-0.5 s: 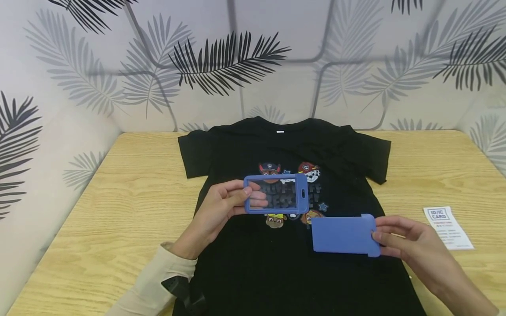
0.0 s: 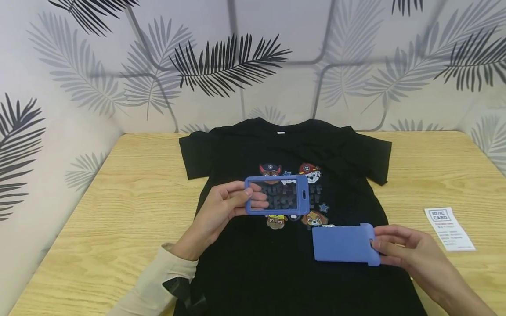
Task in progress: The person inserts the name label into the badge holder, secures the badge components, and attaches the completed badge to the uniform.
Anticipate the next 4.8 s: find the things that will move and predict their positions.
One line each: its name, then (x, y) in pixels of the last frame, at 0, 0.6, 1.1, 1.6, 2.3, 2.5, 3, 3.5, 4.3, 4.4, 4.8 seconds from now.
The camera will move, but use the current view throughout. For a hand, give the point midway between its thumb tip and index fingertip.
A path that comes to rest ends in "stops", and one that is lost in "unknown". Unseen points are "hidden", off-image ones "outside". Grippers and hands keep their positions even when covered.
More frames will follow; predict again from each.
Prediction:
solid blue badge holder back cover: (346, 244) (346, 251) (348, 255) (350, 255) stops
right hand: (364, 229) (361, 235) (364, 239) (366, 240) (375, 241) (375, 241) (378, 238) (397, 227) (430, 206) (426, 209) (422, 212)

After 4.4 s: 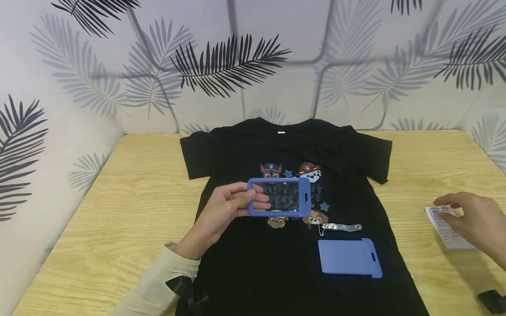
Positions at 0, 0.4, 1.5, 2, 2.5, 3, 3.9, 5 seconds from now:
white printed ID name label: (450, 227) (449, 227) (449, 243) (432, 224) (412, 206) (411, 200) (377, 198) (351, 194)
right hand: (426, 207) (423, 211) (435, 218) (432, 207) (422, 198) (424, 193) (387, 194) (367, 192)

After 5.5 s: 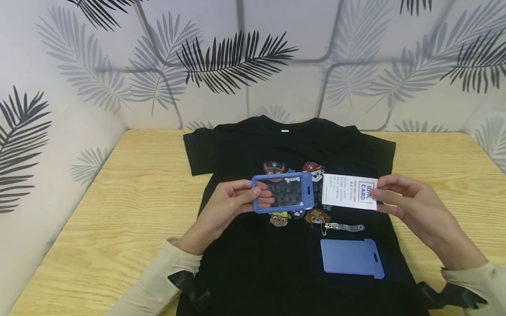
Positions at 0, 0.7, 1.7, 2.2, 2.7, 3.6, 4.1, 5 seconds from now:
blue badge holder frame with clear window: (283, 193) (283, 192) (286, 196) (289, 199) (291, 201) (289, 200) (286, 195) (285, 194)
white printed ID name label: (349, 191) (336, 195) (317, 197) (304, 199) (297, 201) (285, 198) (282, 195) (282, 194)
right hand: (363, 190) (353, 192) (334, 192) (321, 193) (315, 193) (316, 189) (336, 201) (361, 237)

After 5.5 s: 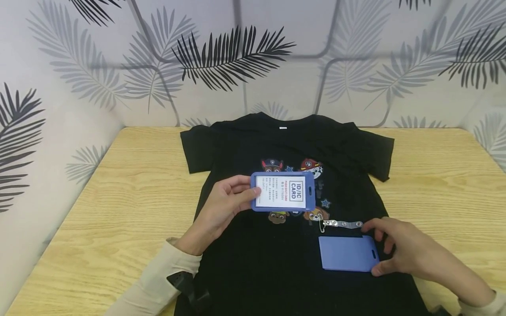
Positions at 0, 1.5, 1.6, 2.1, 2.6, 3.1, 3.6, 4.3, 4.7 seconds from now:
solid blue badge holder back cover: (350, 254) (350, 241) (351, 238) (353, 219) (357, 206) (356, 195) (340, 194) (334, 195) (335, 196)
right hand: (359, 245) (366, 227) (366, 224) (370, 211) (378, 201) (379, 190) (364, 187) (358, 188) (359, 188)

